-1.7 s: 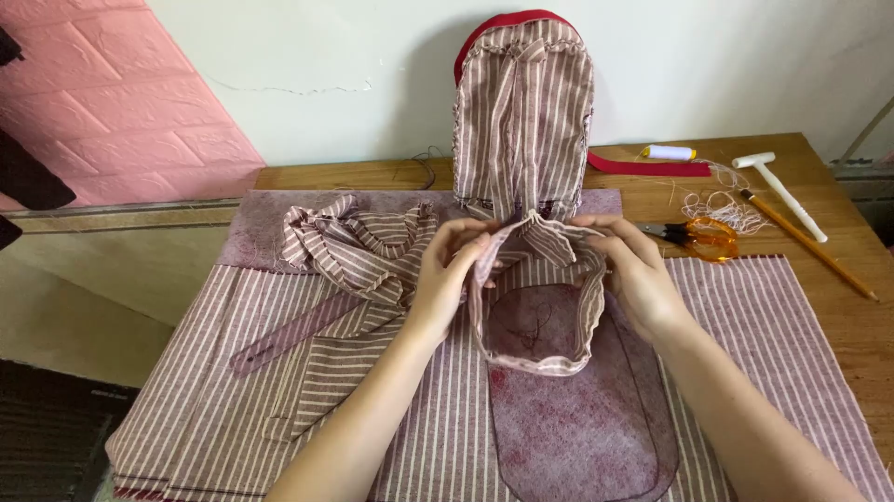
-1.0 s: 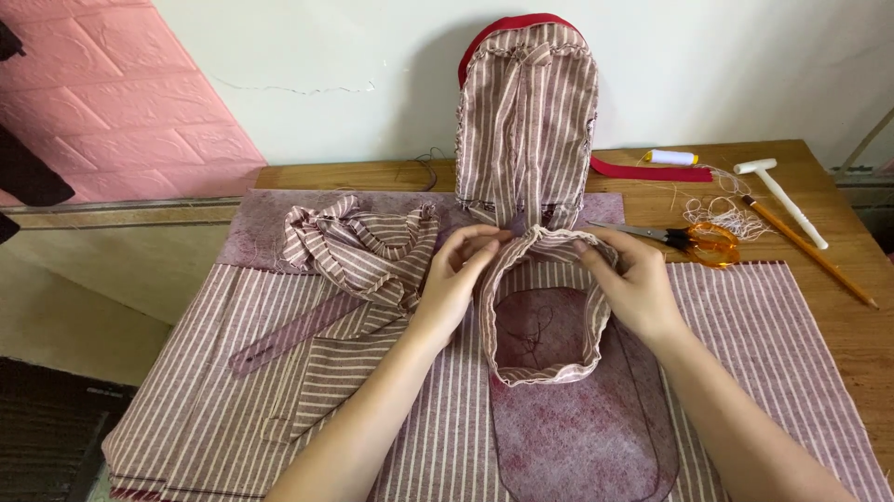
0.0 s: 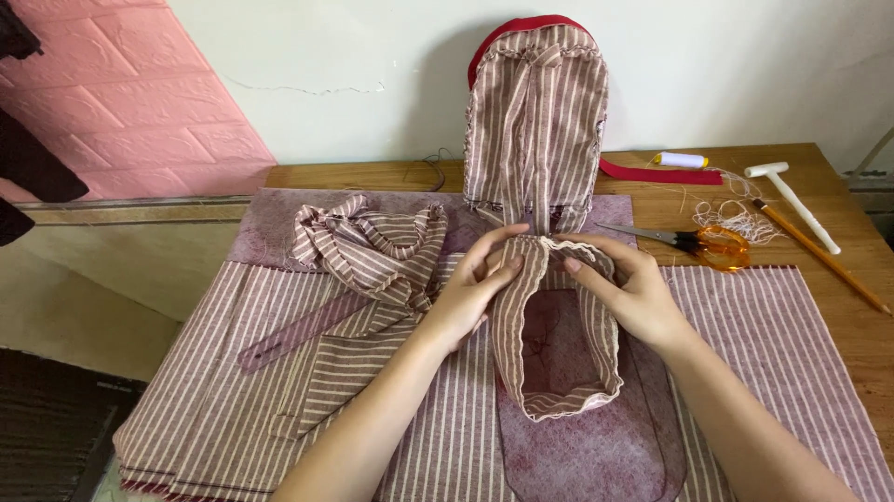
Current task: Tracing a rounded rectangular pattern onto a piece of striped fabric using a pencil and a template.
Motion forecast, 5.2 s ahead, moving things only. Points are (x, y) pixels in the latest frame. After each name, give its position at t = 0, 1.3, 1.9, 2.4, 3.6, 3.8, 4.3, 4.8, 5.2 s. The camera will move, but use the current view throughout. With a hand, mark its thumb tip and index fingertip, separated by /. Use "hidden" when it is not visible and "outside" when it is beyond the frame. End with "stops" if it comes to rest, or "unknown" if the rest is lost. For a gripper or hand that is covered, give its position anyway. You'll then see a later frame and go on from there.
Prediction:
striped fabric loop band: (556, 323) (592, 324) (599, 322) (588, 337) (355, 161) (359, 168) (373, 166) stops
plain purple rounded template: (662, 416) (662, 416) (662, 416) (662, 416) (662, 416) (662, 416) (662, 416) (706, 397) (749, 427)
left hand: (511, 261)/(514, 229) (513, 254)/(523, 251) (513, 253)/(523, 247) (537, 289)/(520, 261) (288, 133)/(295, 144) (309, 146)/(286, 155) (549, 409)/(523, 345) (539, 392)/(512, 330) (557, 378)/(503, 304)
right hand: (570, 263)/(561, 238) (586, 254)/(571, 246) (586, 254)/(577, 240) (572, 268)/(569, 251) (664, 204)/(626, 210) (642, 220)/(626, 220) (637, 327)/(636, 293) (635, 332)/(634, 298) (653, 374)/(649, 307)

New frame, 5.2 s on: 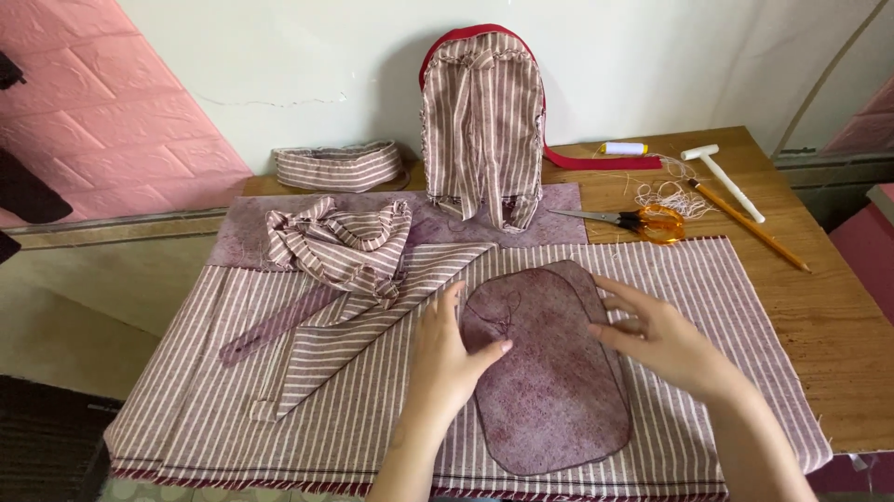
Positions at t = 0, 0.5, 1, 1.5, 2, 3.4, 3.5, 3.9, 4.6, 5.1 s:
purple rounded template with loose threads: (545, 371) (484, 356) (418, 358) stops
plain purple rounded template: (598, 323) (617, 355) (692, 362) (700, 402) (702, 385) (673, 354) (677, 356) (688, 353) (695, 351) (696, 352)
orange pencil: (747, 224) (747, 224) (747, 224) (747, 224) (747, 224) (737, 218) (753, 224) outside outside (704, 259)
left hand: (511, 344)/(461, 282) (443, 319)/(428, 293) (375, 322)/(354, 281) (510, 324)/(500, 272) (605, 357)/(607, 308) (704, 420)/(710, 356) (706, 421)/(713, 358) (724, 420)/(726, 357) (731, 418)/(734, 355) (734, 417)/(735, 355)
right hand: (593, 333)/(591, 276) (660, 346)/(652, 282) (737, 343)/(730, 277) (739, 358)/(722, 269) (710, 343)/(707, 281) (790, 259)/(804, 255) (808, 256)/(822, 259) outside (892, 249)/(871, 241) (660, 243)/(680, 236)

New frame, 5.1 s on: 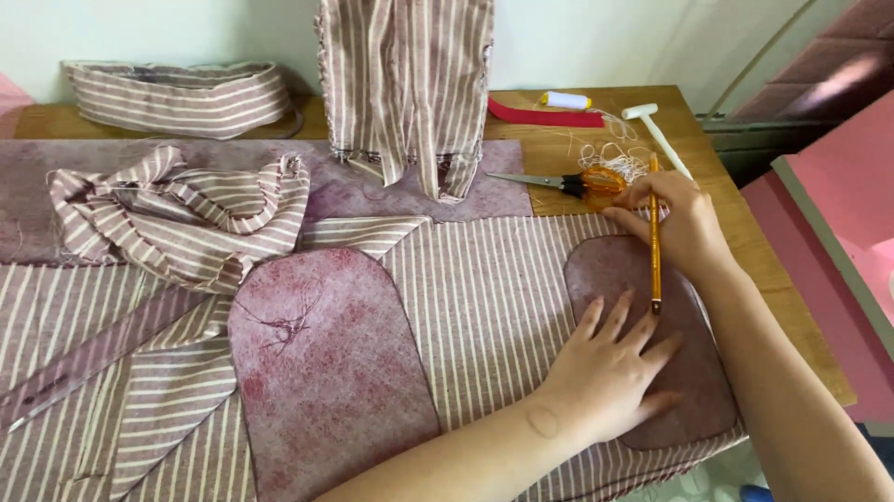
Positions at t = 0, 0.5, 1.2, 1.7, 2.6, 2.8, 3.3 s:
orange pencil: (655, 234) (726, 209) (811, 216) (854, 229) (845, 213) (848, 218) (847, 220)
right hand: (607, 213)/(628, 206) (701, 160)/(710, 174) (814, 146)/(759, 154) (865, 179)/(809, 186) (853, 175)/(805, 191) (853, 173)/(806, 188) (849, 168)/(803, 187)

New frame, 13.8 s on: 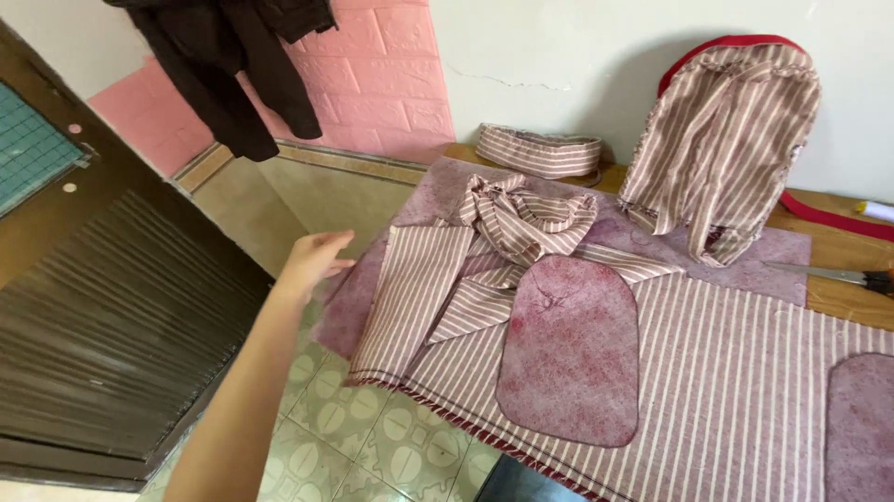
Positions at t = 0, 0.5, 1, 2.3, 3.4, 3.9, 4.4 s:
plain purple rounded template: (863, 432) (863, 432) outside outside outside outside outside
left hand: (354, 229)/(347, 236) (715, 401)/(729, 362) outside outside outside stops

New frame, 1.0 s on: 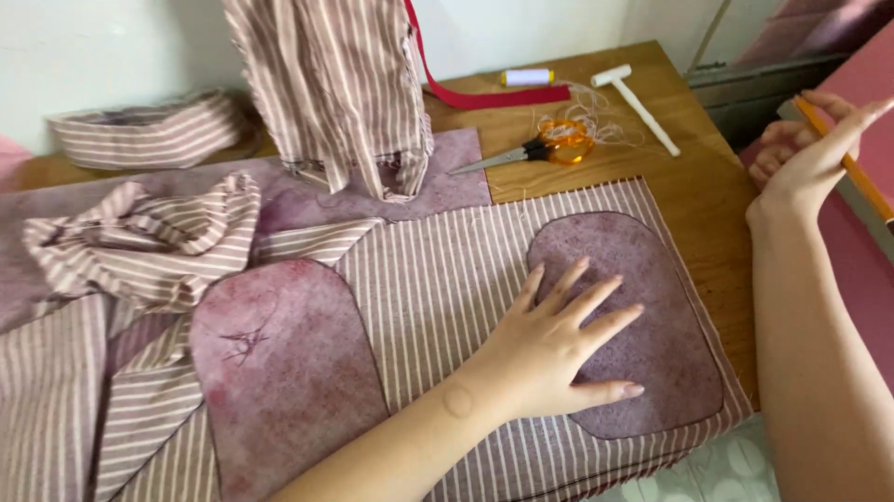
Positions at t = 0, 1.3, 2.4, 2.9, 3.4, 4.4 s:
orange pencil: (845, 160) (835, 152) (591, 216) (644, 162) (741, 139) (822, 151)
right hand: (890, 111)/(809, 104) (855, 97)/(813, 104) (533, 215)/(575, 197) (606, 130)/(634, 141) (729, 65)/(732, 93) (821, 88)/(776, 127)

